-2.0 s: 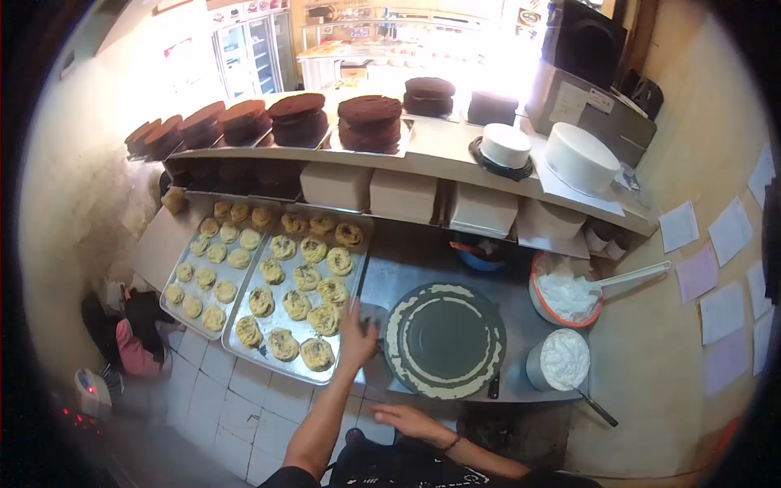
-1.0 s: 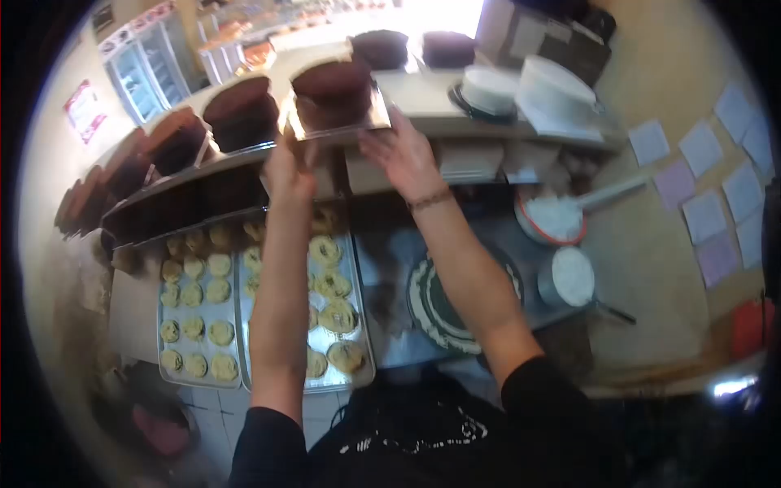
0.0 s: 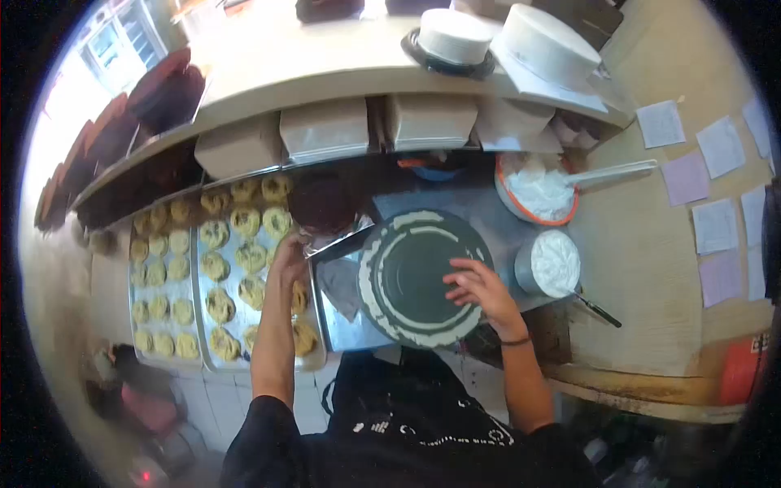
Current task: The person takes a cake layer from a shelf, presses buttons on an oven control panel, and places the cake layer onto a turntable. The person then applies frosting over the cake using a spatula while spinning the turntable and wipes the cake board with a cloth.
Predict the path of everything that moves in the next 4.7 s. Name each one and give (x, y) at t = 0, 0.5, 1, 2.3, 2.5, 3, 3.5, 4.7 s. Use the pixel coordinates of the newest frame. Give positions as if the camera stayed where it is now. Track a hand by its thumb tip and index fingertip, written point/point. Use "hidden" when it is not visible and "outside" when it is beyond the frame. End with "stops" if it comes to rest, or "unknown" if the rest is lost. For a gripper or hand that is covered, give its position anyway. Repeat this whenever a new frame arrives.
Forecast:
dark chocolate layer cake on foil board: (325, 207) (357, 188) stops
dark chocolate layer cake on foil board: (330, 7) (330, 7) (330, 7) (281, 63) (310, 132) (430, 287) (441, 284) (441, 284)
reddish-brown layer cake on foil board: (415, 5) (415, 5) (415, 5) (415, 5) (415, 5) (415, 5) (415, 5) (292, 40)
left hand: (305, 241)/(308, 225) (331, 205)/(334, 194) (304, 37)/(289, 18) (228, 131)/(229, 123) (274, 233)/(277, 227) (394, 343)/(403, 335) (368, 39)/(380, 14) (254, 109)/(257, 93)
right hand: (462, 277)/(454, 265) (456, 215)/(448, 205) (415, 172)/(401, 163) (337, 86)/(327, 97) (381, 166)/(370, 151) (465, 320)/(463, 307) (496, 314)/(499, 305) (508, 257)/(504, 243)

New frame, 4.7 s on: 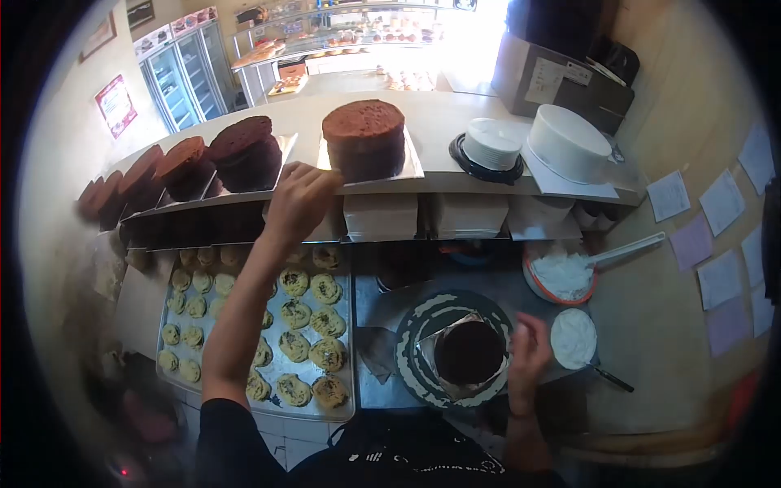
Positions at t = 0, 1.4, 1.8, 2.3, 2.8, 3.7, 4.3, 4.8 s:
reddish-brown layer cake on foil board: (365, 139) (533, 397) (451, 430) (418, 465) (400, 471) (387, 415) (391, 376) (386, 375)
gray cloth: (376, 351) (376, 351) (376, 351) (376, 351) (376, 351) (389, 346) outside outside
left hand: (332, 193)/(337, 182) (465, 411)/(471, 406) (323, 434)/(328, 433) (247, 401)/(248, 404) (246, 399)/(250, 401) (376, 337)/(378, 327) (280, 486)/outside outside
right hand: (525, 328)/(523, 317) (562, 417)/(555, 398) (488, 433)/(473, 419) (444, 480)/(436, 464) outside/(416, 473) (412, 434)/(407, 420) (413, 402)/(408, 397) (343, 432)/(340, 422)

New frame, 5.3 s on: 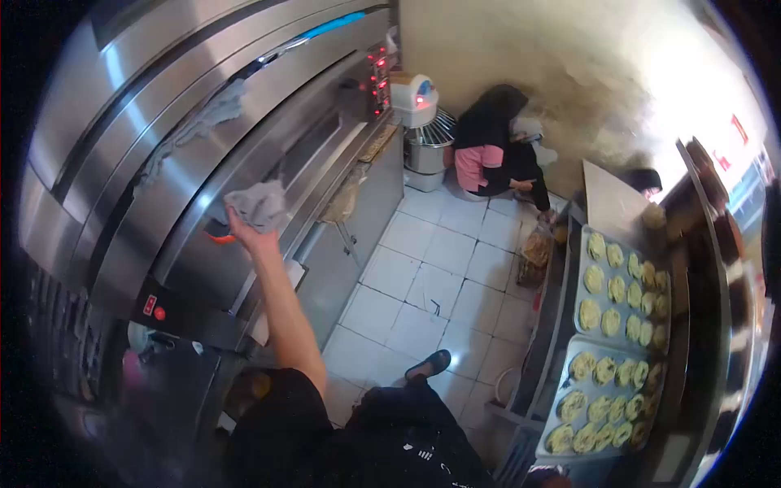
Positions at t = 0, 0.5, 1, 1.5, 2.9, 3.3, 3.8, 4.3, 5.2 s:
gray cloth: (260, 206) (294, 232) (243, 192) (364, 154) (402, 94) (381, 110) (359, 127) (418, 249) (606, 477)
steel oven door with black handle: (287, 171) (299, 181) (295, 157) (269, 173) (269, 173) (269, 173) (269, 173) hidden hidden
left hand: (227, 205)/(241, 189) (262, 228)/(273, 215) (218, 187)/(229, 179) (353, 119)/(352, 125) (417, 68)/(416, 63) (391, 120)/(391, 113) (380, 120)/(380, 108) (442, 238)/(440, 243) outside
right hand: (544, 401)/(536, 393) (526, 336)/(518, 337) (513, 302)/(505, 307) (493, 254)/(487, 261) (492, 307)/(491, 312) (494, 303)/(493, 312) (479, 312)/(480, 319) (459, 351)/(458, 355) outside

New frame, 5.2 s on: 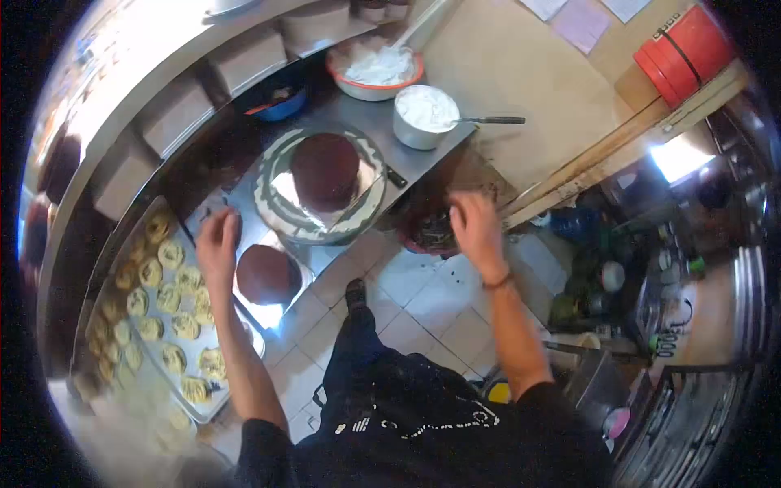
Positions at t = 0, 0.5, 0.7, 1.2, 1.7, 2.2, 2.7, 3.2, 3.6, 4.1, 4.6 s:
gray cloth: (212, 211) (217, 226) stops
black-handled offset spatula: (481, 120) (482, 108) (490, 106) (464, 137) (448, 128) (472, 99) (464, 137) (412, 114) (397, 110) (456, 125) (452, 119)
left hand: (228, 216)/(222, 205) (444, 204)/(449, 207) (441, 170)/(446, 174) (414, 138)/(420, 144) (414, 141)/(420, 146) (412, 135)/(417, 138) (413, 136)/(417, 138) (411, 166)/(422, 168) (409, 167)/(418, 167) (438, 147)/(410, 138) (446, 189)/(437, 180)
right hand: (457, 210)/(457, 197) (490, 108)/(490, 105) (524, 110)/(513, 101) (493, 158)/(483, 142) (472, 140)/(468, 143) (500, 103)/(491, 95) (491, 138)/(485, 136) (457, 131)/(449, 118) (450, 119)/(439, 108) (475, 124)/(467, 120) (483, 131)/(474, 126)

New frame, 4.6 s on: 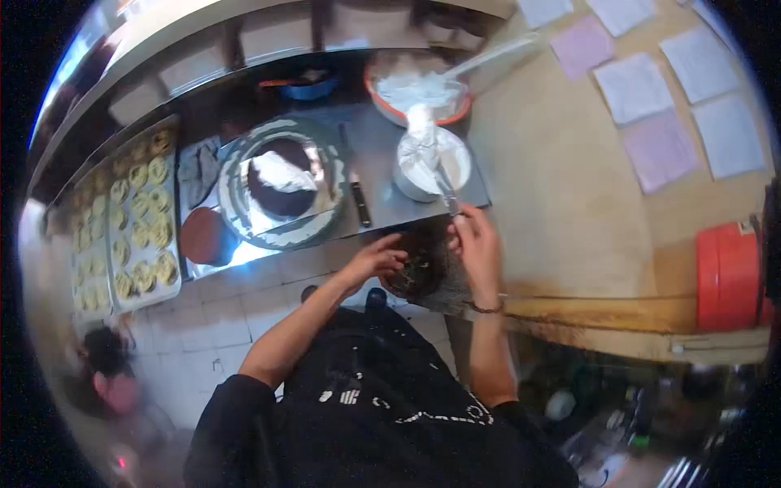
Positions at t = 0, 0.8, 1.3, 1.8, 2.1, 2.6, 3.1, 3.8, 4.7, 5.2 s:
gray cloth: (198, 171) (198, 171) (206, 166) (150, 206) (135, 196) (193, 166) stops
black-handled offset spatula: (444, 187) (480, 177) (487, 190) stops
black-handled straight palette knife: (354, 181) (354, 181) (354, 181) (354, 181) (354, 181) (355, 187) (377, 168) (348, 156) (324, 176) (310, 187)
left hand: (394, 256)/(398, 239) (308, 308)/(312, 301) (192, 171)/(187, 155) (125, 204)/(132, 187) (130, 174)/(130, 167) (215, 226)/(214, 230) (253, 251)/(254, 251) (227, 172)/(225, 164) (260, 233)/(251, 228) (258, 235)/(266, 235)
right hand: (460, 220)/(457, 208) (495, 189)/(490, 181) (366, 298)/(373, 285) (156, 232)/(145, 202) (163, 268)/(146, 248) (364, 194)/(374, 176) (368, 195)/(377, 184) (338, 188)/(343, 185) (360, 195)/(348, 170) (368, 212)/(341, 191)

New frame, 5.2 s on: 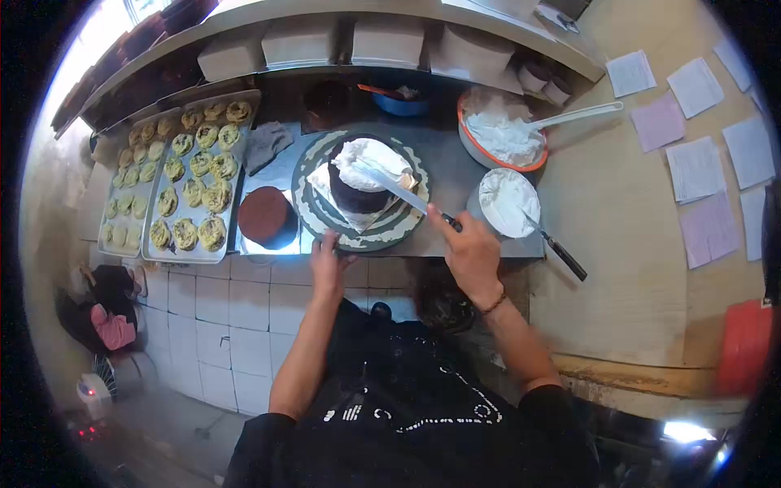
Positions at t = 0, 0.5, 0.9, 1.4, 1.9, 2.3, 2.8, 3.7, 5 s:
black-handled straight palette knife: (408, 196) (408, 193) (425, 184) (414, 212) (412, 217) (409, 207) (427, 194) (409, 213) (413, 203)
left hand: (329, 229)/(334, 232) (348, 244)/(354, 245) (330, 234)/(333, 234) (319, 231)/(325, 231) (323, 237)/(329, 237) (340, 244)/(343, 243) (337, 243)/(341, 246) (337, 246)/(345, 246) (366, 251)/(372, 260)
right hand: (452, 235)/(433, 208) (447, 240)/(437, 213) (455, 231)/(449, 206) (445, 246)/(436, 220) (447, 247)/(434, 223) (445, 247)/(435, 223) (455, 244)/(448, 216) (447, 254)/(434, 228) (443, 254)/(437, 226)

